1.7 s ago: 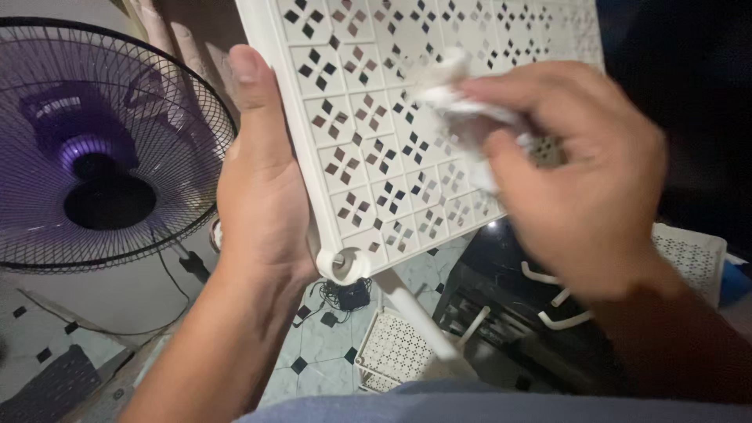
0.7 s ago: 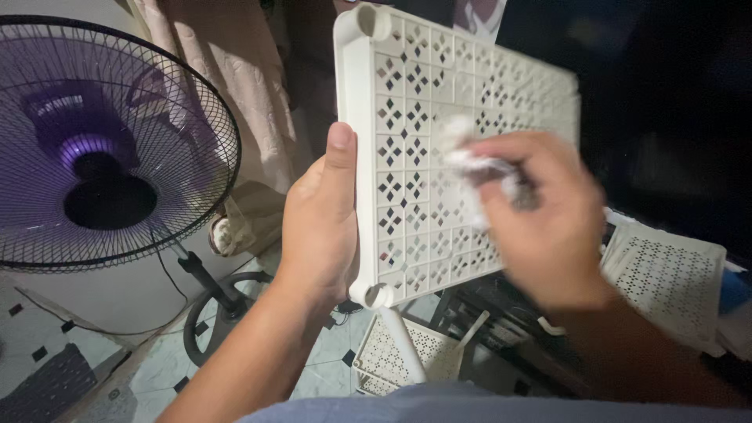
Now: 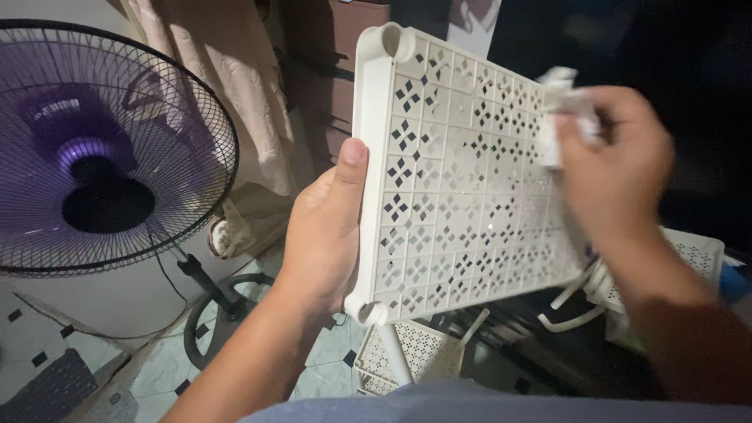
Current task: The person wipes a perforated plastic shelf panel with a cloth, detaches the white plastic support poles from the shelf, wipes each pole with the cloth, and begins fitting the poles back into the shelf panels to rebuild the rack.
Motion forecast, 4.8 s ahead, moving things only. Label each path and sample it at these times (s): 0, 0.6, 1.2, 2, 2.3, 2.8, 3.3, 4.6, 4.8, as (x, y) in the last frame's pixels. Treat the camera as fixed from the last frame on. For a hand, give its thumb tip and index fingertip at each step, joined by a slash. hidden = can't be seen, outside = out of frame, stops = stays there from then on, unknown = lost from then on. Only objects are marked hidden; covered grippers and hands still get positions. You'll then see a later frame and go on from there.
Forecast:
cream perforated plastic shelf tray: (464, 179) (463, 180) (446, 126) (427, 102) (438, 119) (440, 133) (455, 154) (533, 303) (541, 313)
crumpled white cloth: (562, 112) (565, 115) (424, 192) (619, 179) (580, 177) (484, 172) (434, 254) (516, 213) (501, 229)
white plastic support pole: (394, 350) (386, 347) (386, 317) (377, 302) (376, 305) (319, 279) (337, 292) hidden hidden
left hand: (349, 151)/(401, 171) (339, 144)/(391, 173) (265, 104)/(341, 111) (224, 95)/(302, 87) (241, 125)/(308, 118) (307, 102)/(372, 161) (332, 146)/(339, 160) (475, 205)/(456, 209) (480, 211)/(460, 218)
right hand: (559, 116)/(567, 99) (566, 120)/(572, 100) (439, 208)/(427, 190) (618, 158)/(596, 147) (652, 93)/(570, 90) (456, 229)/(475, 191) (435, 277)/(417, 260) (517, 226)/(506, 206) (499, 231)/(484, 212)

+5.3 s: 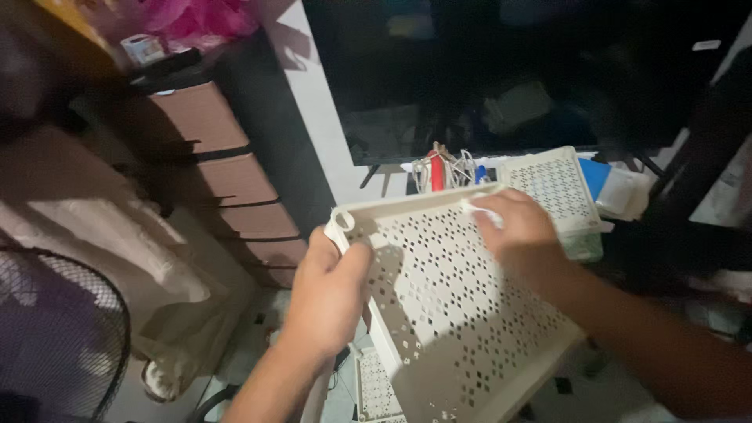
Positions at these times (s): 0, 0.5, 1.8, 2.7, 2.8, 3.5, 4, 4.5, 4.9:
cream perforated plastic shelf tray: (456, 294) (458, 309) (365, 236) (363, 220) (365, 218) (373, 209) (381, 234) (392, 221) (383, 232)
crumpled white cloth: (482, 213) (398, 250) (363, 335) (384, 316) (370, 324) (389, 304) (472, 260) (421, 300) (415, 299)
white plastic support pole: (315, 399) hidden (267, 389) (261, 355) (263, 356) hidden hidden hidden hidden
left hand: (362, 247)/(353, 239) (369, 218)/(365, 241) (259, 194)/(267, 206) (249, 181)/(264, 184) (251, 178)/(268, 179) (261, 169)/(274, 169) (277, 183)/(288, 180) (299, 171)/(304, 168) (301, 173)/(305, 186)
right hand: (474, 218)/(469, 205) (382, 247)/(368, 229) (349, 346)/(340, 342) (412, 319)/(396, 332) (406, 337)/(390, 351) (424, 311)/(412, 330) (488, 263)/(480, 272) (448, 305)/(431, 315) (432, 307)/(424, 314)

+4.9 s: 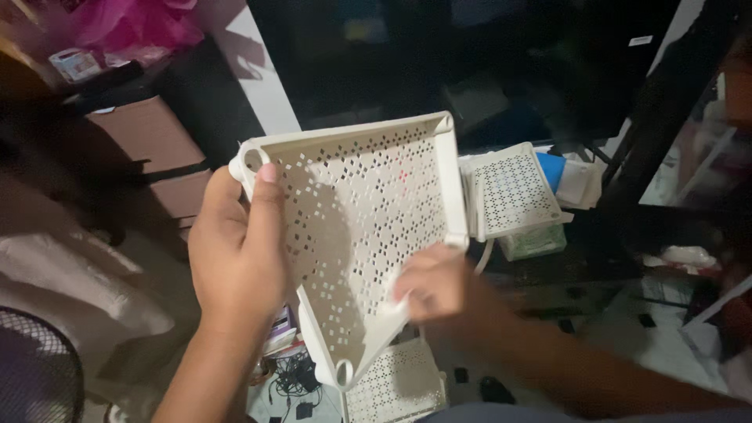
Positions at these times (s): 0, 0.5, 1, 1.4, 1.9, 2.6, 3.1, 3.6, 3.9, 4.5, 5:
cream perforated plastic shelf tray: (358, 229) (360, 225) (374, 196) (367, 238) (382, 242) (423, 268) (437, 262) (346, 209) (343, 231) (331, 212) (356, 181)
crumpled white cloth: (396, 294) (425, 263) (397, 289) (467, 253) (477, 186) (411, 189) (375, 183) (451, 205) (436, 262) (380, 281) (354, 302)
white plastic support pole: hidden hidden hidden (237, 363) (252, 368) hidden hidden (246, 349) hidden hidden hidden
left hand: (269, 176)/(275, 190) (249, 169)/(268, 163) (264, 167)/(264, 161) (254, 173)/(277, 183) (267, 171)/(290, 191) (329, 192)/(339, 213) (341, 184)/(337, 205) (231, 165)/(244, 185) (229, 160)/(247, 175) (210, 158)/(218, 173) (254, 147)/(253, 156)
right hand: (413, 299)/(406, 307) (447, 271)/(430, 278) (426, 292)/(411, 303) (480, 269)/(473, 260) (493, 189)/(484, 191) (423, 209)/(409, 199) (392, 216)/(376, 195) (451, 213)/(442, 198) (439, 270)/(430, 265) (413, 276)/(392, 291) (390, 307)/(368, 321)

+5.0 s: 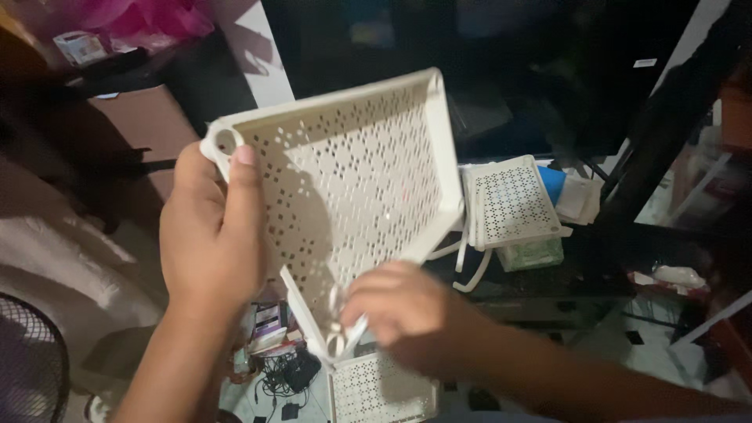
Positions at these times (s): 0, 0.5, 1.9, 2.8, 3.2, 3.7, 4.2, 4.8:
cream perforated plastic shelf tray: (347, 194) (338, 228) (467, 214) (509, 204) (483, 214) stops
crumpled white cloth: (341, 311) (344, 330) (520, 280) (492, 248) (327, 304) (322, 330) (348, 332) (375, 340)
white plastic support pole: hidden hidden (240, 410) (268, 405) (344, 333) (267, 328) (245, 321) (74, 283)
left hand: (246, 151)/(245, 159) (245, 163)/(244, 166) (225, 287)/(226, 300) (199, 310)/(210, 321) (224, 254)/(244, 255) (87, 237)/(130, 243) (38, 241)/(91, 252) (66, 241)/(110, 285)
right hand: (377, 318)/(354, 331) (383, 328)/(360, 333) (514, 286)/(520, 283) (497, 271)/(493, 254) (319, 277)/(309, 297) (304, 301)/(319, 346) (305, 301)/(332, 350) (346, 313)/(358, 345)

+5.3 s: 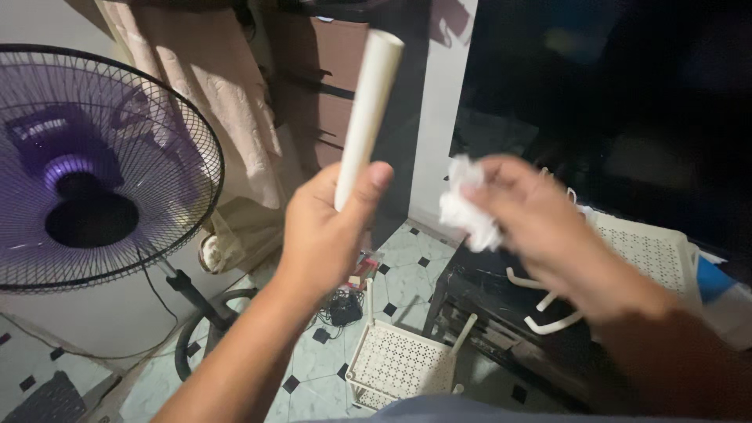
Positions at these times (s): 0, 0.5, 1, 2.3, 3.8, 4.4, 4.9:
crumpled white cloth: (470, 206) (537, 78) (535, 114) (431, 242) (442, 289) (421, 275) (416, 284)
white plastic support pole: (350, 188) (357, 203) (439, 265) (380, 199) (358, 235) (325, 220) (326, 227)
left hand: (382, 171)/(378, 200) (404, 212)/(394, 195) (471, 253)/(454, 290) (396, 184)/(412, 210) (301, 121)/(301, 177) (250, 95)/(250, 162) (252, 104)/(257, 158)
right hand: (470, 189)/(460, 184) (552, 59)/(541, 25) (505, 122)/(482, 140) (418, 253)/(413, 274) (423, 296)/(427, 325) (396, 293)/(395, 304) (395, 299)/(394, 306)

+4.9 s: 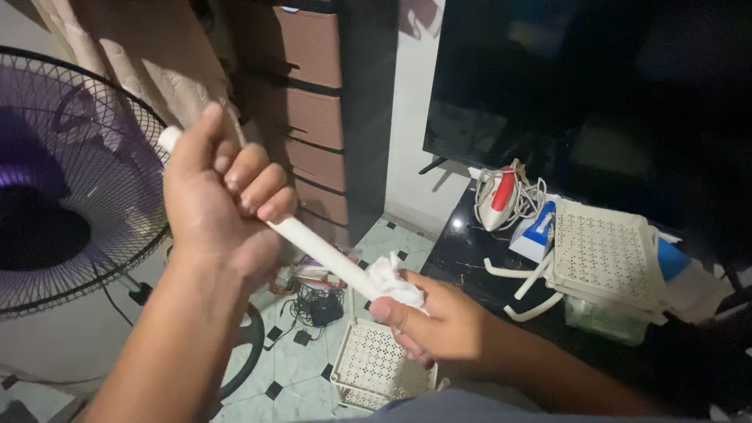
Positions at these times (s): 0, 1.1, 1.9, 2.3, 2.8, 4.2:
crumpled white cloth: (396, 286) (512, 192) (590, 233) (558, 244) (671, 233) (507, 287)
white plastic support pole: (300, 233) (447, 246) (470, 293) (468, 293) (501, 298) (419, 246)
left hand: (212, 103)/(221, 162) (441, 244)/(430, 283) (469, 300)/(448, 332) (475, 289)/(458, 315) (489, 300)/(464, 338) (444, 215)/(439, 256)
right hand: (375, 302)/(375, 309) (499, 172)/(471, 198) (559, 225)/(554, 222) (525, 232)/(493, 244) (652, 214)/(615, 220) (497, 272)/(473, 303)

